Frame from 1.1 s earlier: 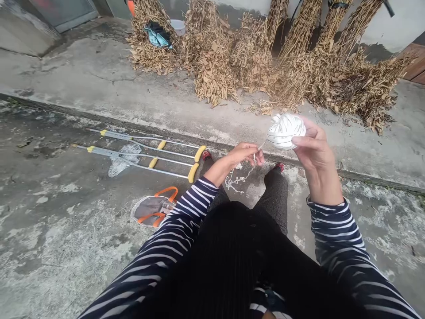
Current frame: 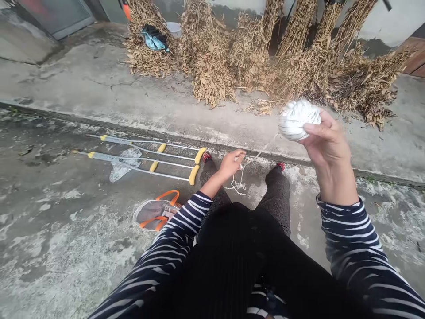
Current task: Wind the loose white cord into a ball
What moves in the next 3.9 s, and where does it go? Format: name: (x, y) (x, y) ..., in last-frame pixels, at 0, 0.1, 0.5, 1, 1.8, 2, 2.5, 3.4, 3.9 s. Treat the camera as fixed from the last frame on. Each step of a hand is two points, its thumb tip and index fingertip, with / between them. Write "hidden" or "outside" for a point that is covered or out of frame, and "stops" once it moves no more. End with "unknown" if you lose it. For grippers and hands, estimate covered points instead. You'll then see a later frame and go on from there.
ball of white cord: (299, 121) (286, 125) (279, 133) (277, 135) (298, 118) (281, 122) (283, 118) (267, 135) (260, 158)
left hand: (249, 155)/(248, 155) (253, 144)/(253, 138) (270, 135)/(271, 139) (268, 141)/(266, 144) (251, 153)/(251, 147) (274, 144)/(272, 132) (257, 154)/(259, 158) (258, 159)/(255, 170) (252, 142)/(253, 153)
right hand: (297, 126)/(302, 107) (286, 132)/(289, 113) (285, 136)/(277, 123) (283, 138)/(276, 121) (301, 123)/(296, 108) (285, 125)/(278, 115) (286, 120)/(285, 113) (261, 145)/(265, 130) (250, 168)/(253, 151)

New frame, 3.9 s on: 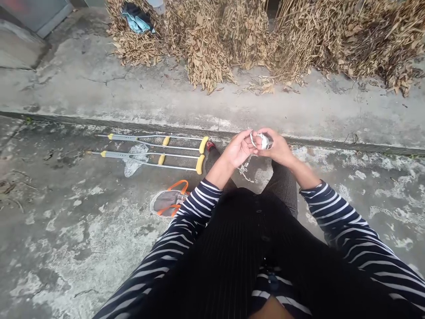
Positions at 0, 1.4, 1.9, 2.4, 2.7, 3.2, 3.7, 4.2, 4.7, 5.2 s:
ball of white cord: (263, 142) hidden hidden hidden (318, 101) (308, 137) (280, 158) (280, 162) (281, 156) (283, 140)
left hand: (253, 125)/(255, 136) (238, 129)/(242, 130) (232, 66)/(241, 70) unknown

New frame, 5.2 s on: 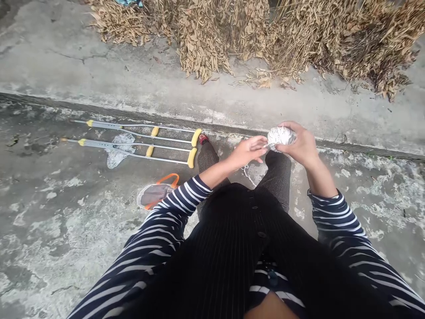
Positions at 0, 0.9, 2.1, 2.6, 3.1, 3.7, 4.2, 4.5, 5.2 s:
ball of white cord: (279, 137) (265, 150) (272, 142) (280, 158) (275, 155) (275, 149) (270, 161) (267, 160) (283, 158)
left hand: (265, 151)/(268, 142) (255, 146)/(248, 149) (220, 110)/(226, 127) (248, 100)/(244, 109) (231, 125)/(227, 126) (266, 146)/(269, 139) (253, 138)/(247, 146) (257, 146)/(251, 147) (242, 157)/(239, 163)
right hand: (277, 147)/(277, 128) (266, 157)/(259, 143) (271, 150)/(268, 133) (285, 163)/(270, 148) (278, 162)/(271, 144) (280, 149)/(271, 135) (276, 167)/(268, 146) (274, 164)/(268, 147) (289, 158)/(279, 146)

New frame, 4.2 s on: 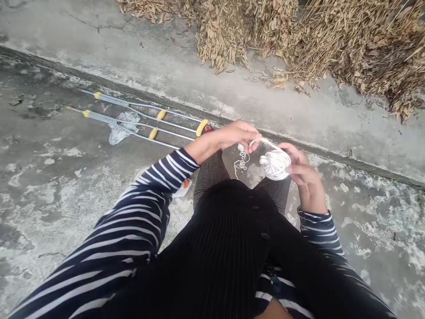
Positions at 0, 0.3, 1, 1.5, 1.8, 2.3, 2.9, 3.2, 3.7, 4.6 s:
ball of white cord: (276, 164) (274, 163) (289, 163) (290, 162) (294, 161) (294, 158) (290, 141) (279, 144) (276, 144) (284, 147)
left hand: (264, 137)/(255, 145) (264, 147)/(258, 147) (247, 155)/(243, 161) (266, 148)/(274, 142) (257, 158)/(255, 164) (264, 106)/(261, 114) (267, 119)/(260, 122) (276, 145)/(276, 138) (281, 95)/(271, 107) (266, 121)/(265, 121)
right hand: (282, 171)/(277, 148) (281, 168)/(277, 149) (296, 165)/(287, 150) (297, 167)/(288, 145) (300, 165)/(290, 141) (303, 163)/(297, 139) (295, 148)/(295, 128) (287, 147)/(285, 130) (278, 153)/(281, 127) (287, 154)/(287, 133)

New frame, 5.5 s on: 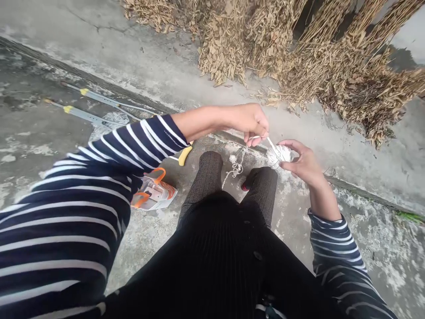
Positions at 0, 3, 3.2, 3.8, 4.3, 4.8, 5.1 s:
ball of white cord: (279, 156) outside outside (278, 159) (267, 168) (284, 145) (270, 152)
right hand: (278, 164)/(277, 146) outside outside (286, 166)/(290, 145) (270, 176)/(273, 150) (279, 156)/(286, 137) (266, 162)/(268, 144)

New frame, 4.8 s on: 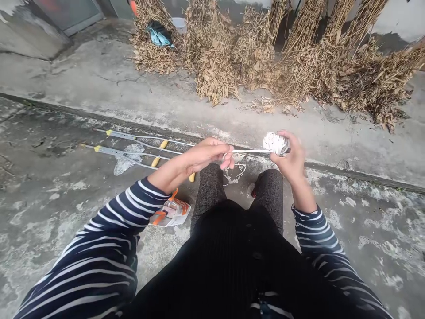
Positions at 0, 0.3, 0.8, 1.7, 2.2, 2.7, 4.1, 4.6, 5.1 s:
ball of white cord: (276, 144) (264, 153) (252, 172) (300, 137) (324, 125) (377, 99) (384, 72) (326, 113) (290, 121)
left hand: (240, 146)/(226, 159) (248, 106)/(259, 110) (241, 123)/(235, 124) (247, 153)/(246, 159) (237, 135)/(235, 139) (241, 123)/(248, 116) (235, 153)/(237, 157) (248, 131)/(254, 122) (268, 143)/(268, 148)
right hand: (273, 154)/(276, 136) (263, 163)/(260, 145) (257, 179)/(254, 158) (309, 146)/(310, 121) unknown

